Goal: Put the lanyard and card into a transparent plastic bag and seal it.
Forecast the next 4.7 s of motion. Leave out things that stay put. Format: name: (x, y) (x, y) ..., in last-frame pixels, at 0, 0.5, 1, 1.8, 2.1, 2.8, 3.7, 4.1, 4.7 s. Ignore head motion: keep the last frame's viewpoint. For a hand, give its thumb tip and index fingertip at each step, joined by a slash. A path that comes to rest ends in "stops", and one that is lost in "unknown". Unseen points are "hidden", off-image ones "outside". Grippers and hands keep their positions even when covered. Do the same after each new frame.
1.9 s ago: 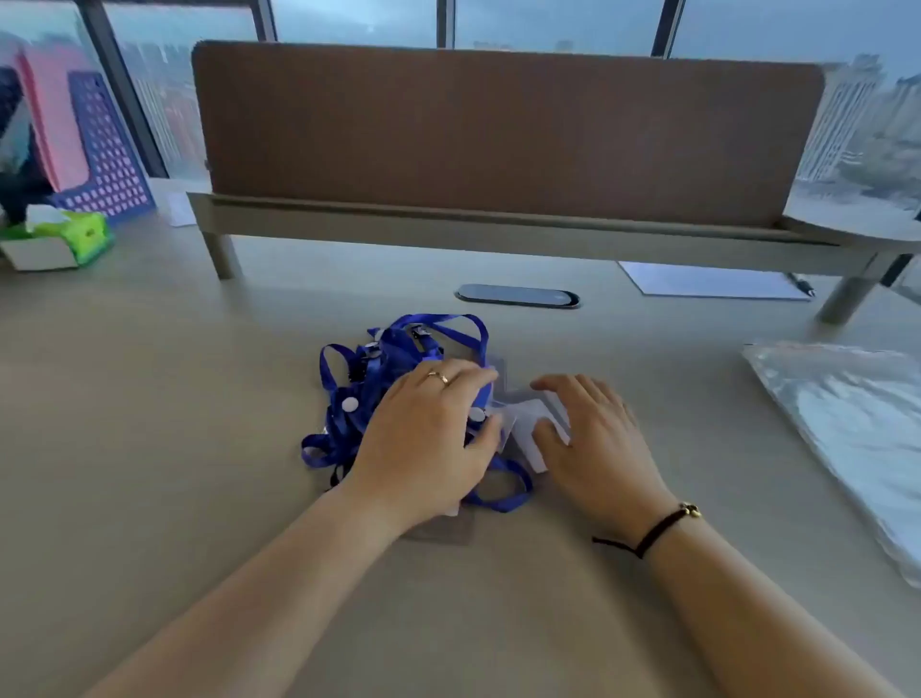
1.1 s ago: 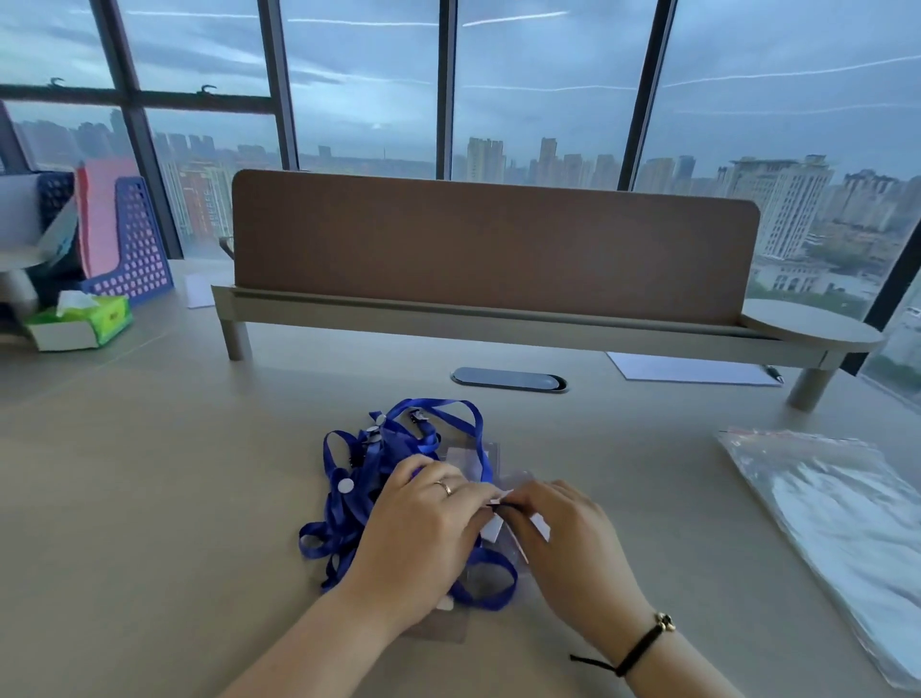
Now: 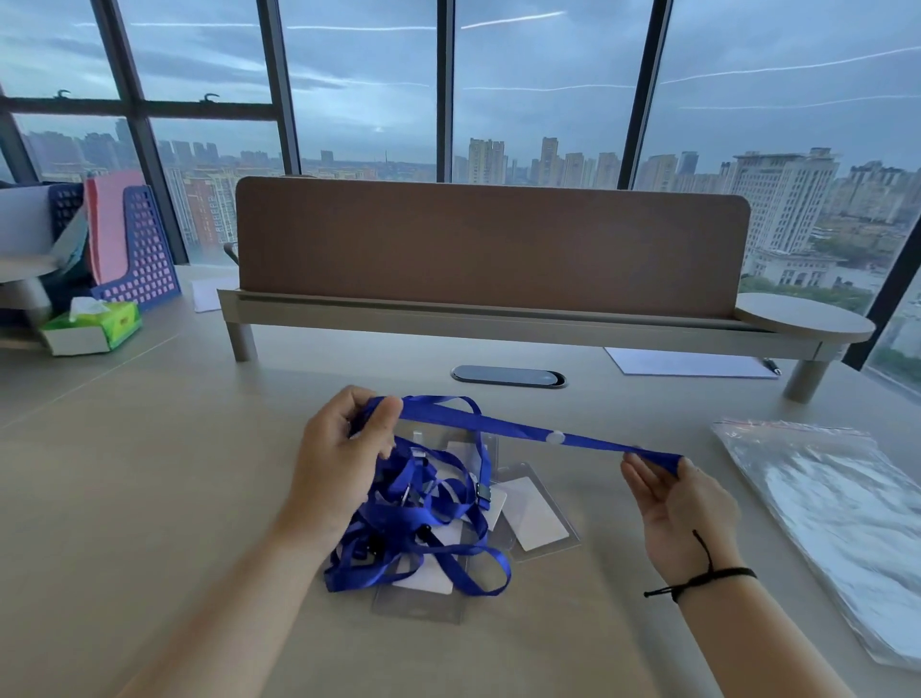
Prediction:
blue lanyard: (511, 429) (525, 494) (471, 525) (458, 535) (452, 539) (471, 554) (704, 530) (730, 507) (727, 508)
white card in clear holder: (531, 514) (531, 514) (531, 514) (530, 514) (520, 516) (497, 488) (728, 473) (749, 454) (746, 457)
transparent zip bag: (835, 522) (835, 522) (835, 522) (835, 522) (835, 522) (835, 522) (835, 522) (840, 562) (843, 578)
left hand: (400, 392)/(388, 427) (448, 470)/(468, 469) (469, 469)/(499, 482) (451, 486)/(475, 480) (449, 490)/(472, 480) (462, 503)/(505, 458) (721, 456)/(734, 457) (737, 439)/(747, 433) (735, 439)/(742, 434)
right hand: (684, 462)/(663, 452) (645, 425)/(640, 424) (466, 557)/(468, 548) (507, 554)/(553, 514) (515, 521)/(537, 493) (521, 477)/(529, 499) (769, 478)/(768, 498) (827, 439)/(803, 423) (807, 428)/(800, 430)

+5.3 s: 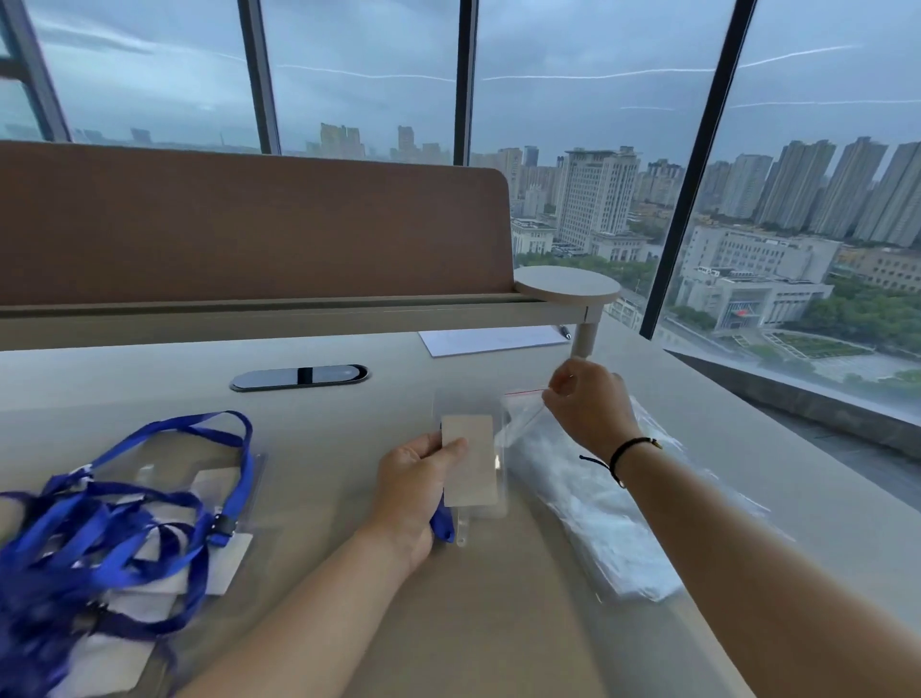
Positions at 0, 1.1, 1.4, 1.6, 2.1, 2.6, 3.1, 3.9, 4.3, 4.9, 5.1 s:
blue lanyard: (442, 524) outside outside (101, 692) outside (234, 528) (259, 573) (304, 493) (312, 479) (341, 440) (320, 445)
white card in clear holder: (469, 459) (153, 577) (149, 563) (143, 557) (174, 589) (165, 610) hidden hidden hidden hidden hidden
transparent zip bag: (604, 496) (418, 513) (413, 525) (411, 546) (418, 541) (405, 522) (357, 526) (315, 498) (300, 497) (316, 490) (305, 491)
left hand: (466, 445)/(477, 440) (152, 544)/(165, 523) (142, 537)/(162, 505) (128, 530)/(153, 501) (172, 552)/(188, 542) (166, 601)/(201, 569) (249, 604)/(281, 604) (286, 529)/(339, 495) (223, 549)/(256, 561) (365, 491)/(305, 456) (323, 545)/(329, 526)
right hand: (550, 392)/(550, 392) (253, 560)/(261, 577) (244, 568)/(277, 588) (214, 603)/(267, 602) (253, 571)/(280, 578) (307, 532)/(280, 532) (277, 548)/(233, 560) (338, 516)/(303, 498) (342, 567)/(322, 555) (366, 571)/(351, 553) (370, 561)/(354, 542)

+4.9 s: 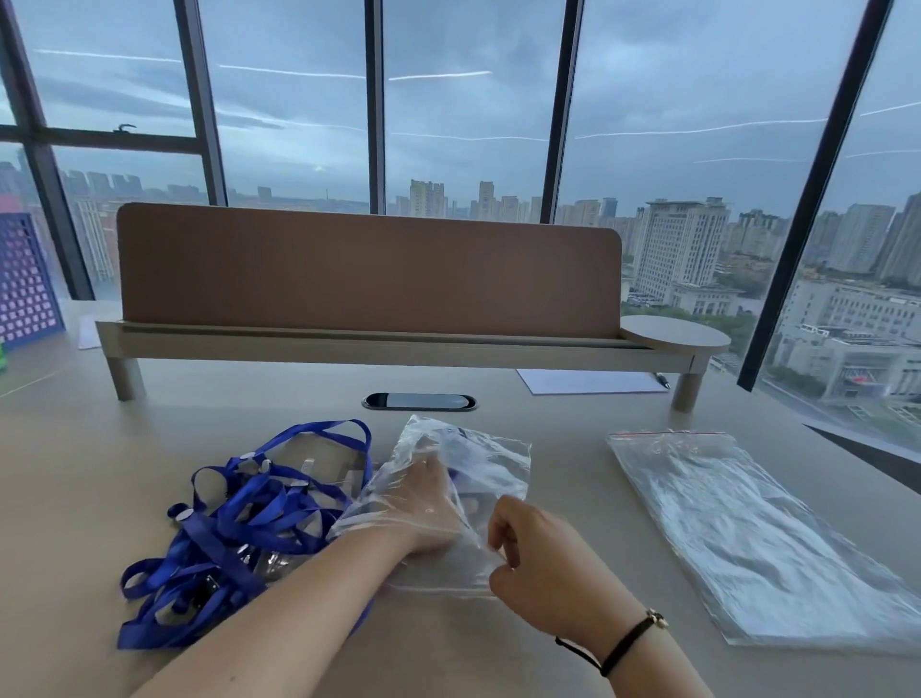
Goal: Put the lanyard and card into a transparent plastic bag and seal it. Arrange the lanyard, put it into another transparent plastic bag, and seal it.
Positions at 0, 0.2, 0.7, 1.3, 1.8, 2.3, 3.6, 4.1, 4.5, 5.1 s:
blue lanyard: (465, 458) (458, 458) (437, 477) (438, 485) (429, 533) (475, 613) (509, 536) stops
white card in clear holder: hidden hidden (425, 509) (428, 503) (452, 522) outside (530, 548) stops
transparent zip bag: (445, 499) (439, 498) (436, 511) (441, 496) (451, 508) (481, 508) (524, 519) stops
blue lanyard: hidden hidden hidden hidden hidden hidden (346, 596) (352, 582) (351, 610) (362, 574)
left hand: (486, 506)/(429, 470) (459, 545)/(458, 532) (339, 524)/(329, 502) (344, 573)/(359, 520) (344, 473)/(354, 472) (365, 276)/(363, 289) (448, 423)/(433, 408) (317, 518)/(329, 523) (303, 615)/(327, 559) (324, 593)/(335, 585)
right hand: (506, 570)/(495, 551) (509, 562)/(497, 542) (501, 577)/(486, 560) (495, 601)/(493, 530) (538, 489)/(541, 498) (641, 304)/(637, 328) (550, 432)/(570, 417) (355, 558)/(367, 550) (283, 664)/(313, 603) (346, 591)/(328, 593)

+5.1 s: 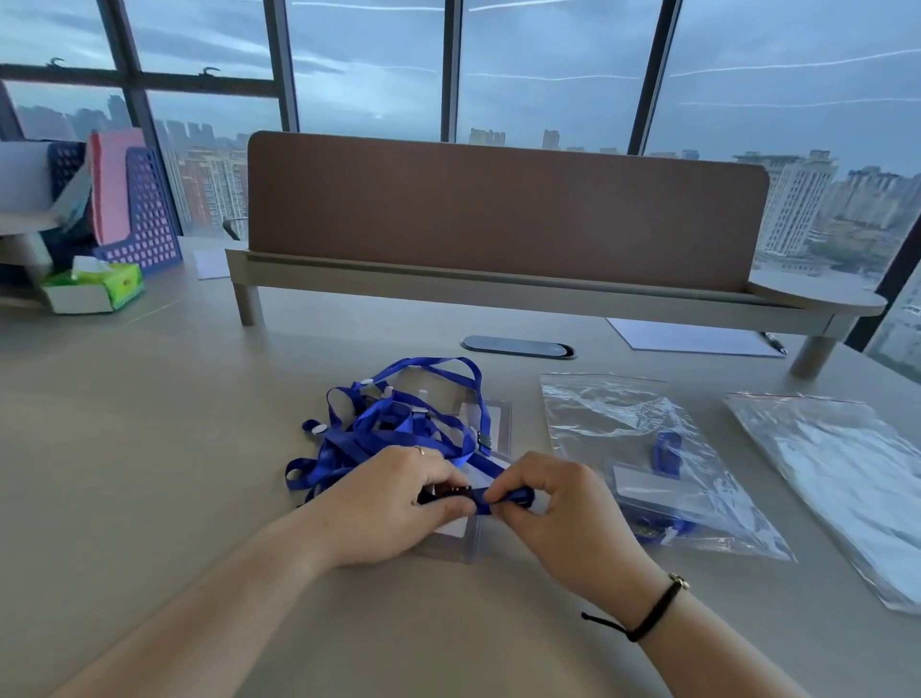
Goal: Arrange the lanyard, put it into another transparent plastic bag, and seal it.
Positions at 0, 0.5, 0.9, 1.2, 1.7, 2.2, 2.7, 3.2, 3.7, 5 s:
blue lanyard: (479, 498) (467, 424) (481, 417) (507, 431) (516, 449) (518, 444) (528, 441) (528, 476) (535, 478) (509, 438)
left hand: (476, 504)/(481, 499) (390, 372)/(403, 387) (372, 400)/(395, 404) (488, 485)/(497, 434) (444, 473)/(487, 436) (423, 415)/(428, 426) (249, 355)/(277, 363) (438, 413)/(426, 390) (457, 478)/(434, 476) (539, 489)/(510, 397)
right hand: (493, 505)/(482, 504) (512, 452)/(511, 473) (555, 419)/(537, 440) (554, 420)/(520, 437) (562, 413)/(538, 438) (576, 408)/(550, 432) (588, 415)/(565, 443) (566, 432)/(538, 445) (569, 436)/(541, 444) (522, 376)/(501, 404)

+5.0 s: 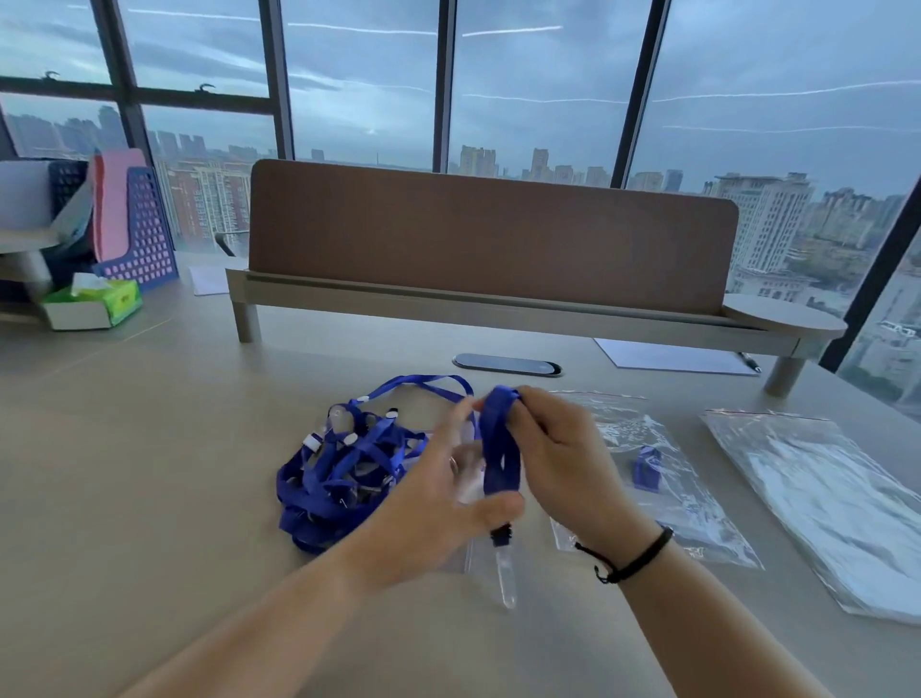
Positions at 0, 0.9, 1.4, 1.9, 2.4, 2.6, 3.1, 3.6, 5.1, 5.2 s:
blue lanyard: (499, 453) (444, 492) (423, 482) (417, 487) (419, 494) (421, 489) (434, 498) (438, 508) (749, 521) (757, 508)
white card in clear holder: (470, 491) (470, 491) (470, 491) (470, 491) (465, 486) (498, 479) (467, 476) (471, 479) (824, 465) (818, 454)
left hand: (527, 502)/(500, 416) (440, 458)/(460, 455) (406, 437)/(446, 459) (412, 451)/(436, 453) (426, 459)/(446, 467) (424, 458)/(442, 466) (441, 450)/(491, 461) (425, 447)/(470, 454) (773, 475)/(785, 475) (774, 461)/(785, 460)
right hand: (511, 398)/(492, 423) (469, 509)/(441, 491) (438, 525)/(411, 517) (472, 493)/(456, 466) (469, 508)/(498, 459) (524, 490)/(525, 485) (467, 503)/(473, 513) (470, 507)/(491, 518) (797, 499)/(817, 518) (805, 473)/(819, 501)

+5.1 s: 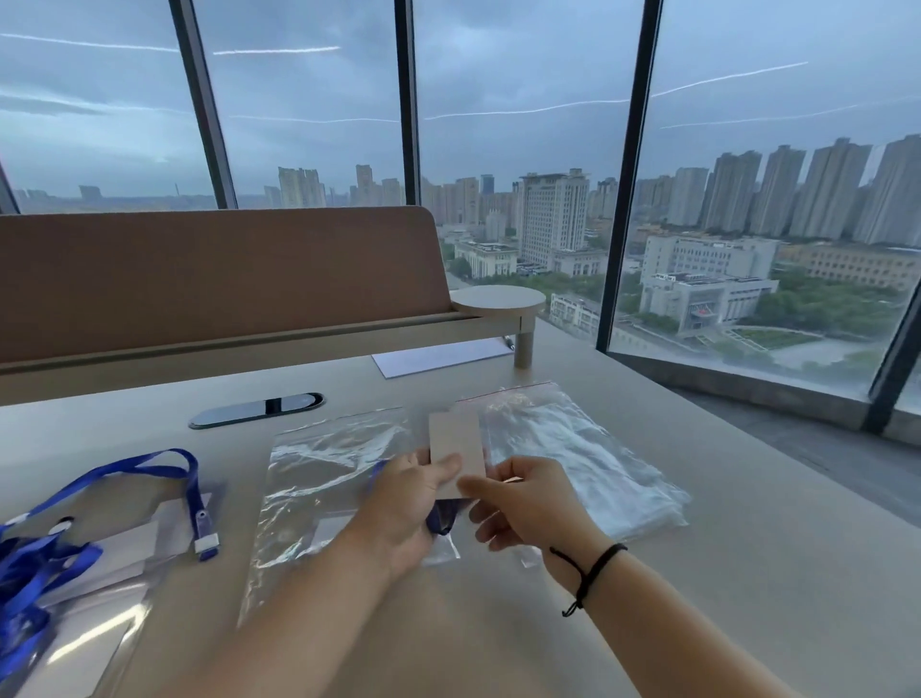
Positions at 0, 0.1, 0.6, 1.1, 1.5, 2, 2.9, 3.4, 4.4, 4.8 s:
blue lanyard: (443, 514) (457, 496) (461, 490) (460, 489) (428, 463) (68, 616) (3, 688) (124, 582) hidden hidden
white card in clear holder: (456, 450) (464, 438) (459, 442) (454, 440) (415, 412) (108, 524) (53, 584) (65, 634) hidden hidden
transparent zip bag: (578, 461) (578, 461) (562, 501) (548, 504) (551, 490) (400, 530) (337, 581) (360, 548) (239, 563) (192, 568)
left hand: (455, 462)/(470, 457) (463, 447)/(475, 442) (458, 445)/(466, 435) (455, 443)/(461, 434) (420, 414)/(427, 398) (102, 532)/(147, 499) (51, 590)/(90, 547) (70, 634)/(88, 658) outside/(118, 677) unknown
right hand: (458, 485)/(479, 495) (475, 453)/(490, 475) (512, 397)/(495, 381) (493, 394)/(491, 398) (478, 403)/(482, 400) (258, 511)/(258, 455) (175, 610)/(145, 574) (219, 548)/(194, 523) (124, 617)/(75, 624) (115, 637)/(69, 654)

